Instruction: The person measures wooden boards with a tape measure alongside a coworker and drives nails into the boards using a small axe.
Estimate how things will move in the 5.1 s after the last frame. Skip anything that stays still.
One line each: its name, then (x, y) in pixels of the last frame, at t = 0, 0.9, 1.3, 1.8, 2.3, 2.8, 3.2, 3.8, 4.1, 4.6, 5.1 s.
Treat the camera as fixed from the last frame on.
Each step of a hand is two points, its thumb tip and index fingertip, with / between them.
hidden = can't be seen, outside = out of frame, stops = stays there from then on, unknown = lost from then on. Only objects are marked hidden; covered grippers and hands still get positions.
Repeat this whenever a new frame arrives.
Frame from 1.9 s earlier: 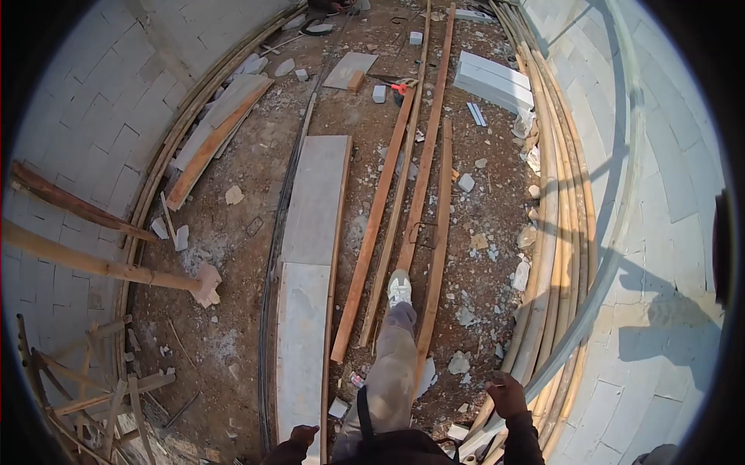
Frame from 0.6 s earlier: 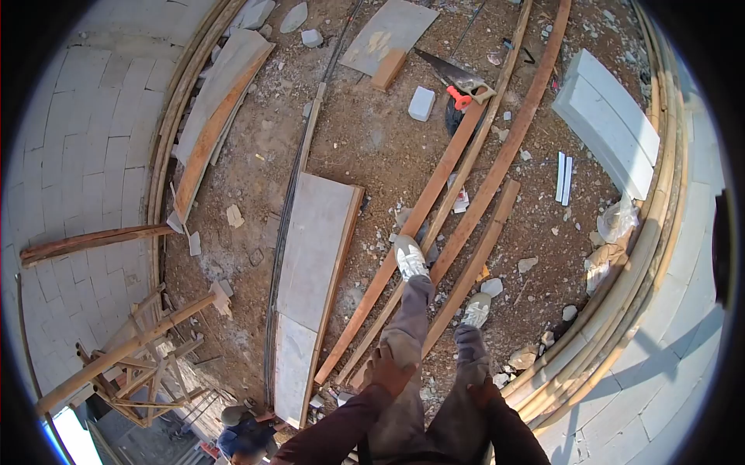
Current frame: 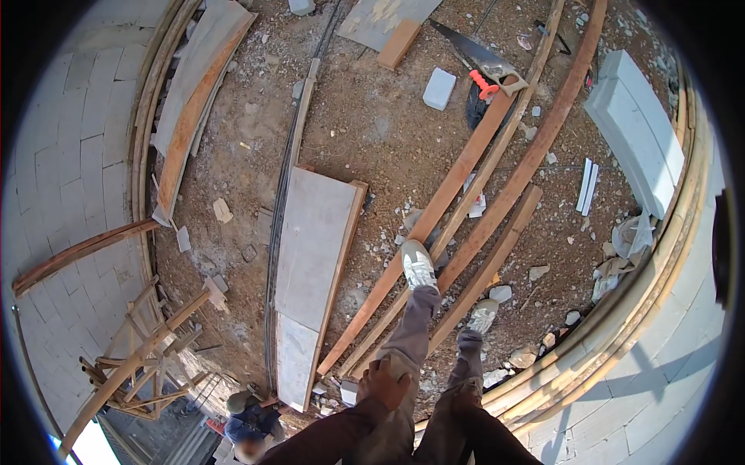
left hand: (409, 377)/(385, 357) (410, 372)/(387, 353) (408, 370)/(385, 351) (405, 366)/(383, 350) (421, 365)/(394, 352) (451, 353)/(420, 355) (415, 392)/(422, 393) (441, 418)/(454, 407) (393, 448)/(403, 438) (444, 447)/(451, 445) outside
right hand: (453, 391)/(478, 384) (448, 385)/(472, 378) (446, 384)/(471, 376) (477, 377)/(497, 362) (469, 354)/(497, 309) (490, 314)/(510, 273) (476, 268)/(475, 223) (333, 354)/(331, 330) (303, 410)/(300, 393) (292, 398)/(293, 383) (256, 435)/(254, 426)

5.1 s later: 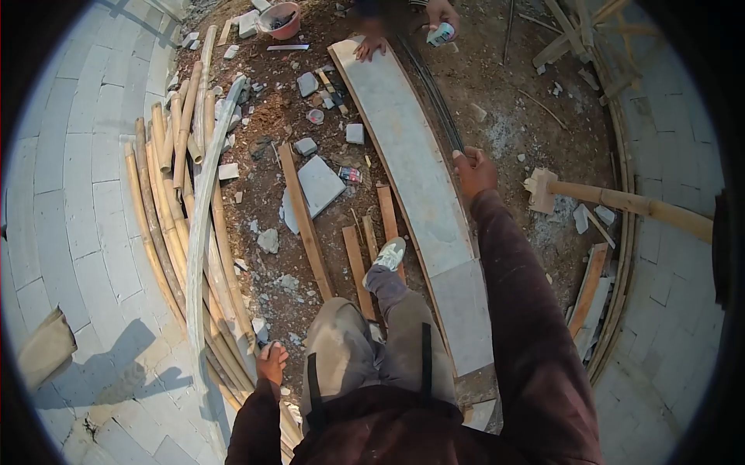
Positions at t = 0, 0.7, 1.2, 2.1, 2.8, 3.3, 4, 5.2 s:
tape measure with yellow blade: (441, 34) (449, 42) (410, 50) outside outside outside (304, 54) (378, 153)
left hand: (275, 343)/(279, 343) (251, 221)/(252, 221) (232, 2)/(232, 10) outside outside outside (318, 66)/(309, 70) (398, 172)/(386, 172)
right hand: (454, 153)/(463, 152) (418, 16)/(441, 27) (385, 28)/(399, 38) outside (228, 8)/(228, 15) outside (369, 174)/(370, 168) (422, 237)/(418, 233)

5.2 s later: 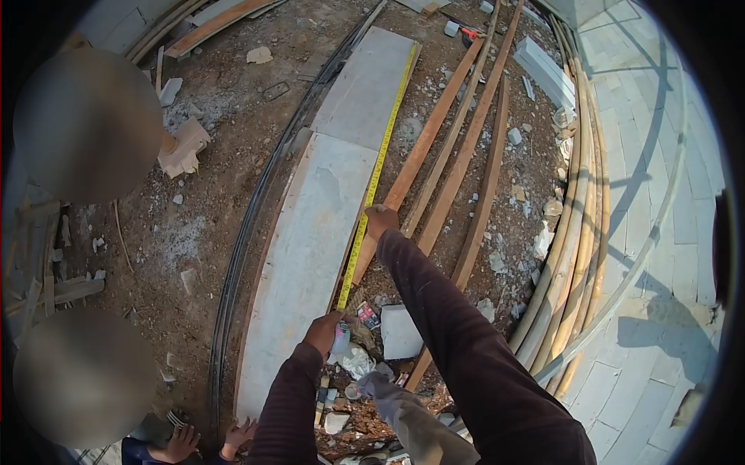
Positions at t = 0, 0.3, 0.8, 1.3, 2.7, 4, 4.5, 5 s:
tape measure with yellow blade: (340, 341) (332, 345) (290, 459) (286, 451) (286, 452) (299, 462) (332, 462) (329, 441)
left hand: (341, 312)/(354, 321) (331, 324)/(340, 329) (286, 455)/(291, 459) (283, 451)/(287, 452) (283, 450)/(288, 453) (291, 457)/(296, 455) (328, 455)/(332, 451) (332, 441)/(326, 430)
right hand: (363, 208)/(363, 215) (365, 214)/(363, 217) (390, 444)/(390, 436) outside/(392, 460) (385, 463)/(388, 460) (391, 460)/(394, 458) (385, 461)/(388, 455) (392, 451)/(395, 447)

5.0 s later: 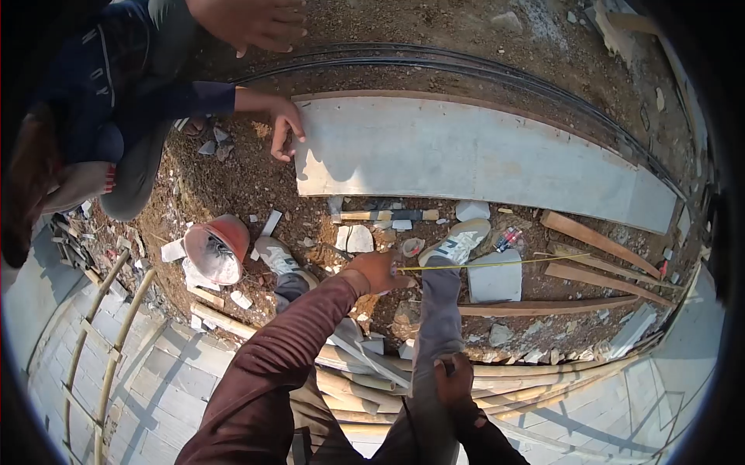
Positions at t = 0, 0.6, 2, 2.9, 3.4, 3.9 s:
tape measure with yellow blade: (390, 272) (309, 302) (274, 307) (294, 239) (304, 230) (313, 227)
left hand: (411, 285)/(395, 257) (318, 305)/(315, 295) (290, 291)/(296, 296) (291, 220)/(303, 229) (299, 210)/(312, 220) (308, 210)/(320, 216)
right hand: (438, 363)/(442, 362) (379, 347)/(388, 345) (286, 215)/(296, 214) (330, 184)/(335, 163) (326, 185)/(334, 164) (341, 219)/(348, 217)

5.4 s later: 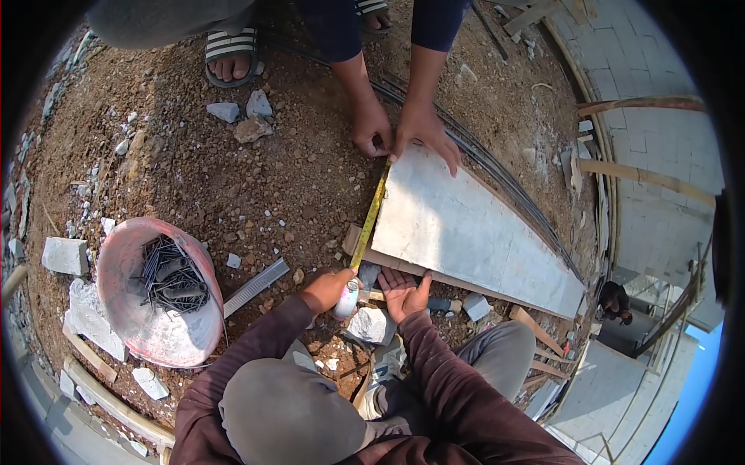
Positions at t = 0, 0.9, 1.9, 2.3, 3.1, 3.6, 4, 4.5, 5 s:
tape measure with yellow blade: (346, 300) (345, 301) (342, 299) (343, 300) (342, 299) (314, 323) (296, 327) (267, 218) (263, 222)
small axe with wooden handle: (414, 301) (414, 301) (414, 301) (414, 301) (414, 301) (414, 301) (414, 301) (406, 309) (398, 317)
left hand: (354, 270)/(360, 287) (353, 272)/(358, 285) (351, 271)/(358, 286) (351, 271)/(358, 287) (351, 269)/(359, 286) (322, 298)/(327, 306) (320, 339)/(305, 319) (288, 249)/(258, 215) (172, 329)/(168, 327)

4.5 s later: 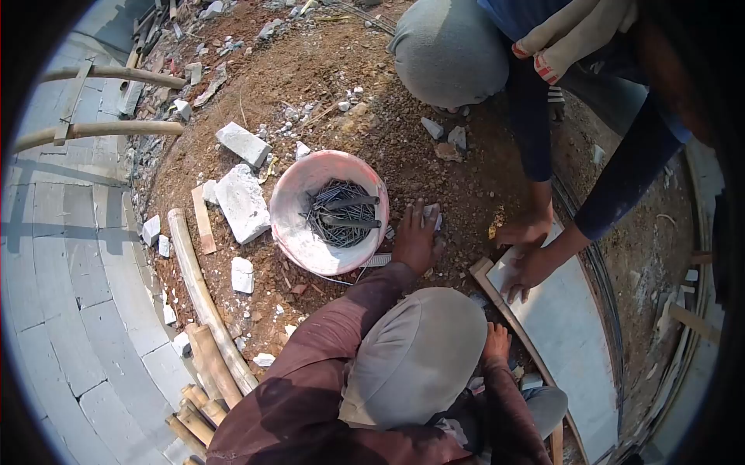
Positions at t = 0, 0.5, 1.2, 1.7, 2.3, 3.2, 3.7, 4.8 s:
small axe with wooden handle: (490, 337) (481, 338) (507, 370) (493, 375) (495, 373) stops
left hand: (439, 242)/(435, 207) (326, 239)/(321, 236) (334, 236)/(327, 232) (329, 231)/(323, 231) (332, 228)/(326, 229) (332, 227)/(329, 227) (340, 232)/(335, 229) (342, 229)/(341, 223)
right hand: (480, 337)/(487, 329) (476, 344)/(486, 334) (500, 378)/(509, 374) (487, 387)/(496, 378) (488, 382)/(496, 380) (483, 382)/(491, 379) stops

